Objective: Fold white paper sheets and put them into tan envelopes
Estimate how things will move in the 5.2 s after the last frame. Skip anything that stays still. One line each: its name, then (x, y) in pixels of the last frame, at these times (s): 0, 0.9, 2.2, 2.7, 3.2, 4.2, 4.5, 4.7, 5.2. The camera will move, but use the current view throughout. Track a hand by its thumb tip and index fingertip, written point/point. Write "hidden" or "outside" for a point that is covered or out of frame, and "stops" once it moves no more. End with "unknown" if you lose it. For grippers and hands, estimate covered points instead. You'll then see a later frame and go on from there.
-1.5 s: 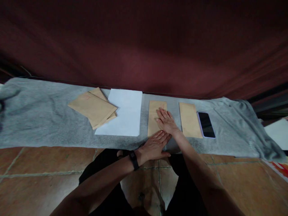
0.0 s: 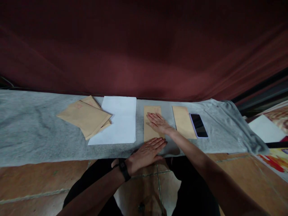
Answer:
tan envelope: (153, 124) (154, 122) (154, 120) (163, 118) (159, 121) stops
left hand: (163, 158)/(167, 145) (149, 139)/(154, 136) (152, 134)/(145, 122) (160, 133)/(155, 122) (151, 137)/(153, 126) (166, 129)/(167, 123) (165, 120)/(165, 113) (164, 115)/(164, 109) (164, 120)/(165, 113)
right hand: (149, 124)/(146, 117) (160, 137)/(155, 133) (154, 144)/(157, 136) (167, 134)/(164, 137) (165, 137)/(160, 141) (155, 150)/(151, 142) (157, 147)/(152, 141) (159, 144)/(154, 142) (159, 142)/(155, 145)

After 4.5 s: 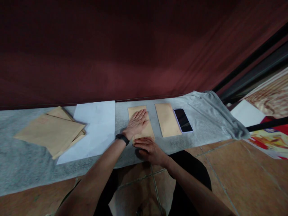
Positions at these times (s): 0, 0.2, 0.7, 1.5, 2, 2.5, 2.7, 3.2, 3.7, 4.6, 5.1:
left hand: (147, 121)/(148, 113) (146, 117)/(146, 109) (147, 122)/(148, 114) (148, 139)/(152, 129) (150, 151)/(155, 139) (154, 158)/(155, 145) (154, 160)/(155, 146) (154, 159)/(156, 144) (151, 154)/(149, 138) (150, 167)/(153, 148) (150, 168)/(154, 149)
right hand: (139, 152)/(133, 147) (139, 150)/(134, 148) (139, 148)/(136, 151) (141, 154)/(140, 158) (145, 154)/(144, 159) (150, 140)/(144, 135) (145, 143)/(141, 135) (141, 126)/(141, 116) (139, 119)/(141, 110) (144, 138)/(140, 126) (144, 138)/(138, 129)

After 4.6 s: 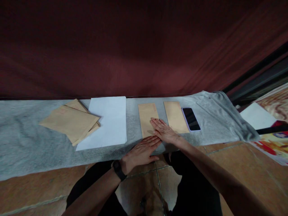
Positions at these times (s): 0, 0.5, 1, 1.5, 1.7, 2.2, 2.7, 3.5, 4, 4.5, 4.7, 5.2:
tan envelope: (149, 120) (149, 120) (150, 121) (149, 120) (149, 121) (149, 120) (149, 121) (149, 120) (148, 119) (150, 118) (147, 114) (143, 117)
left hand: (158, 159)/(162, 142) (158, 161)/(163, 143) (160, 161)/(166, 145) (159, 163)/(165, 144) (159, 162)/(165, 145) (157, 162)/(161, 150) (159, 163)/(164, 145) (161, 152)/(160, 138) (156, 144)/(156, 136) (155, 138)/(155, 128) (150, 129)/(150, 120) (150, 128)/(155, 135)
right hand: (153, 133)/(150, 122) (153, 132)/(148, 124) (141, 115)/(140, 109) (141, 125)/(138, 118) (142, 130)/(138, 122) (147, 144)/(141, 138) (148, 128)/(144, 123) (149, 116)/(149, 109) (157, 128)/(154, 121) unknown

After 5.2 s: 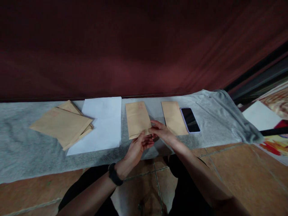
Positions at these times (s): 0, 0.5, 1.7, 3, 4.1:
tan envelope: (138, 119) (140, 122) (140, 124) stops
left hand: (146, 131)/(151, 138) (147, 148)/(154, 140) (143, 149)/(147, 142) (146, 154)/(150, 147) (144, 153)/(146, 146)
right hand: (148, 130)/(147, 123) (151, 136)/(149, 126) (141, 117)/(142, 108) (135, 128)/(132, 119) (143, 146)/(137, 136)

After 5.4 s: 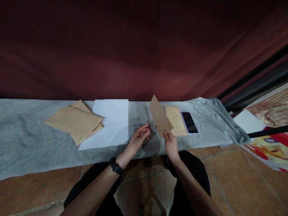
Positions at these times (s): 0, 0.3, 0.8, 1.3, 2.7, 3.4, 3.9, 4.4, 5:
tan envelope: (160, 117) (157, 124) (175, 118) stops
white paper sheet: (108, 122) (108, 122) (108, 122) (108, 122) (109, 122) (113, 125) (114, 125) (114, 126) (138, 127)
left hand: (150, 131)/(149, 126) (155, 137)/(150, 126) (155, 139)/(156, 134) (153, 140)/(156, 138) (128, 131)/(124, 129) (130, 131)/(131, 130) (132, 130)/(131, 128) (133, 129)/(130, 127) (152, 132)/(153, 132)
right hand: (163, 132)/(159, 131) (160, 138)/(159, 141) (175, 129)/(177, 133) (177, 131)/(177, 133) (149, 130)/(148, 131) (147, 130)/(146, 131) (147, 130)/(146, 131) (146, 131)/(143, 132) (150, 125)/(149, 127)

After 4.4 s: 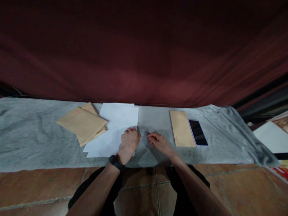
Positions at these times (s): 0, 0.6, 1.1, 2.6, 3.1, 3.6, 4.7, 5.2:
white paper sheet: (117, 130) (141, 134) (151, 133) stops
left hand: (136, 135)/(134, 132) (155, 140)/(157, 140) (146, 139)/(147, 131) (146, 141)/(142, 129) (143, 141)/(138, 130) (157, 153)/(156, 139) (152, 133)/(153, 124) (145, 124)/(140, 116)
right hand: (149, 138)/(146, 138) (154, 132)/(153, 134) (166, 131)/(165, 126) (154, 145)/(160, 133) (157, 153)/(166, 139) (160, 143)/(163, 132) (150, 130)/(151, 123) (153, 127)/(158, 119)

